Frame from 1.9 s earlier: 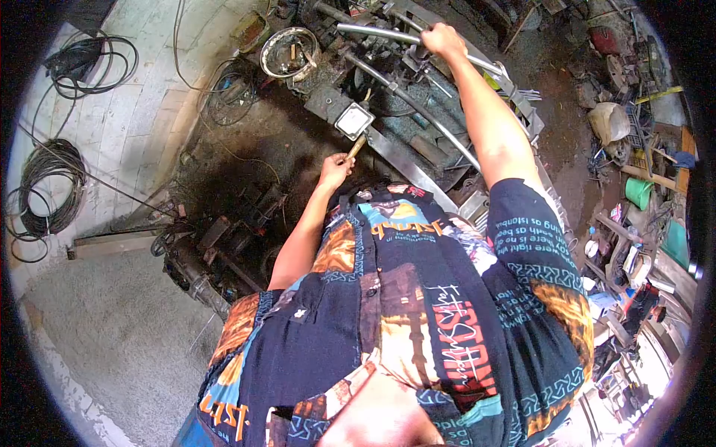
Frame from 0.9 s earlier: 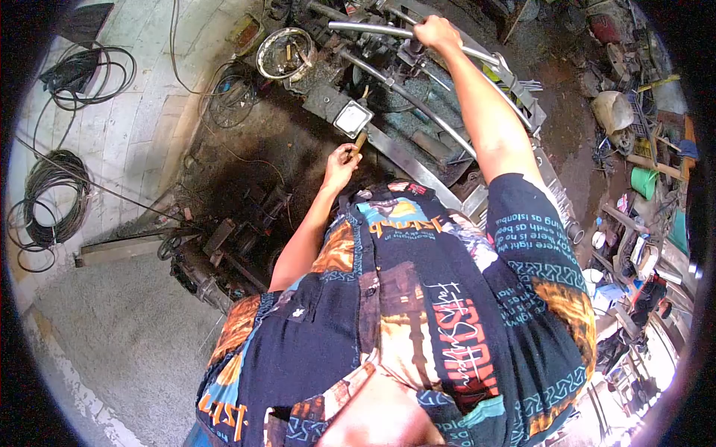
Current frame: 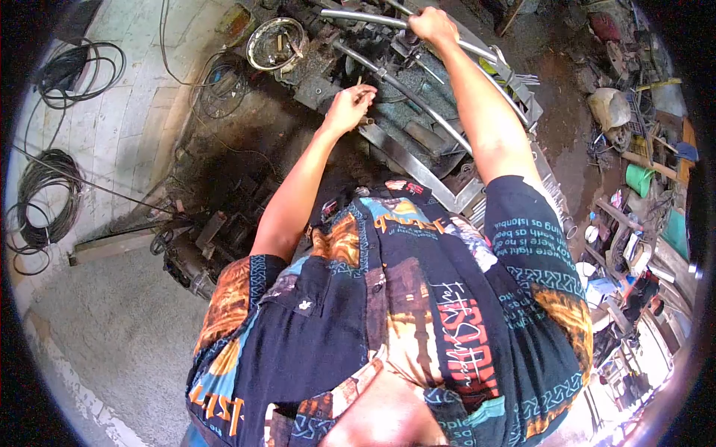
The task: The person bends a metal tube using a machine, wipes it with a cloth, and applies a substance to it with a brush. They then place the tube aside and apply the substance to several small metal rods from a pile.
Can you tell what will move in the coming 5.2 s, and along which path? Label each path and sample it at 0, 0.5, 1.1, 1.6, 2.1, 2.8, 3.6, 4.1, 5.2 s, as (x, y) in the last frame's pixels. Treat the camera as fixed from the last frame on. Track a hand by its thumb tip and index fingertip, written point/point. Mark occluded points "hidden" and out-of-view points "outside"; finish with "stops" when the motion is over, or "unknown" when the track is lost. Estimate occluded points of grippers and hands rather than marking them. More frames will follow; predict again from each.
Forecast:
short wooden handle: (367, 120) (367, 121) (376, 107) stops
left hand: (373, 98)/(376, 96) (370, 127)/(370, 116) (380, 109)/(370, 107) (378, 115)/(369, 110) (323, 115)/(319, 108) (346, 121)/(343, 112) (379, 113)/(380, 108) stops
right hand: (417, 20)/(425, 23) (417, 21)/(428, 23) (411, 19)/(421, 22) (409, 20)/(418, 19) (413, 19)/(422, 20) (407, 18)/(418, 21) (401, 38)/(408, 24) stops

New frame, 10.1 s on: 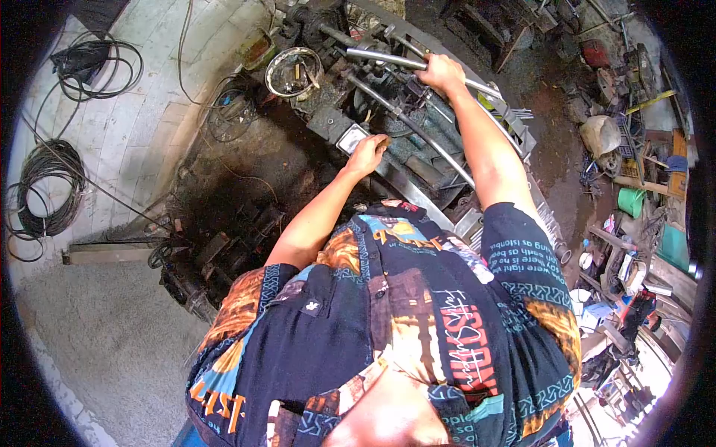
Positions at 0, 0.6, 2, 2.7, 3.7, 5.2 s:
long shiny metal tube: (425, 67) (426, 68) (392, 37) stops
short wooden handle: (383, 143) (382, 143) (350, 92) stops
short silver metal rod: hidden hidden hidden hidden (475, 177) (459, 178)
left hand: (383, 147)/(386, 137) (383, 146)/(386, 137) (406, 173)/(405, 159) (420, 172)/(420, 161) (410, 179)/(412, 165) (410, 185)/(413, 172)
right hand: (419, 73)/(426, 63) (421, 76)/(426, 63) (446, 196)/(452, 195) (452, 198)/(456, 197) (466, 190)/(472, 194) (444, 195)/(444, 197)

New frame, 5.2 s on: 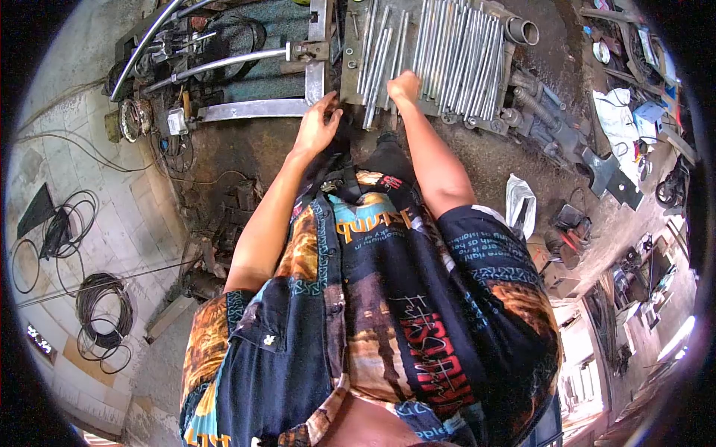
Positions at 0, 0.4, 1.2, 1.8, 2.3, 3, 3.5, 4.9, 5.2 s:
left hand: (340, 111)/(335, 92) (338, 112)/(334, 93) (340, 110)/(335, 94) (344, 110)/(339, 93) (340, 112)/(335, 96) (365, 24)/(383, 15) (362, 23)/(370, 18) (335, 75)/(340, 68) (343, 84)/(346, 77)
right hand: (395, 82)/(396, 85) (393, 69)/(402, 61) (432, 49)/(438, 40) (426, 55)/(434, 51) (414, 49)/(419, 50) (423, 86)/(410, 85) (429, 86)/(411, 80) (409, 66)/(418, 64) (412, 70)/(419, 64)

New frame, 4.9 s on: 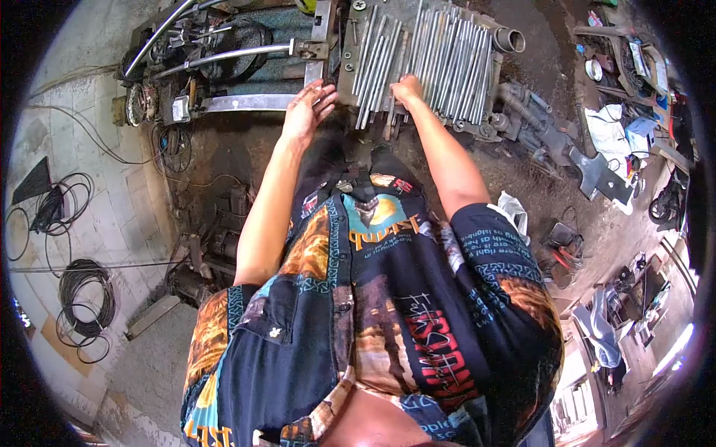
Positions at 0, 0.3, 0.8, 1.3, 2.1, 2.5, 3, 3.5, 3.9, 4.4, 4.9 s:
long shiny metal tube: (156, 36) (156, 36) (156, 36) (156, 36) (156, 36) (145, 38) (169, 21) (177, 16) (181, 12) stops
left hand: (316, 87)/(322, 81) (323, 96)/(327, 91) (331, 99)/(335, 94) (292, 98)/(298, 90) (206, 95)/(210, 89) (213, 72)/(212, 68) (224, 76)/(219, 70) (217, 82)/(216, 78) stops
right hand: (391, 87)/(400, 85) (394, 90)/(402, 85) (396, 84)/(401, 78) (366, 94)/(370, 87) (218, 69)/(221, 66) (170, 33)/(167, 22) (188, 19)/(184, 14) (194, 17)/(200, 7) (198, 13)/(206, 2) stops

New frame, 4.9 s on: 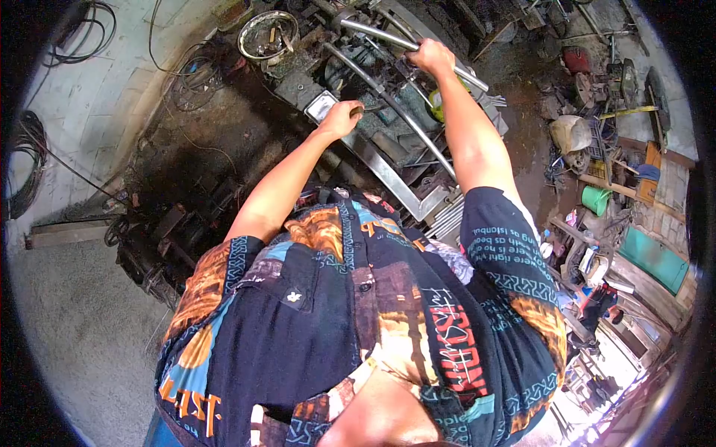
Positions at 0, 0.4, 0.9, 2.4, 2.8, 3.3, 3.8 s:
long shiny metal tube: (417, 47) (418, 47) (421, 51) (426, 56) (429, 59) (431, 62) (433, 64)
right hand: (410, 55)/(418, 46) (412, 54)/(420, 47) (415, 57)/(421, 49) (417, 61)/(424, 53) (420, 62)/(426, 55) stops

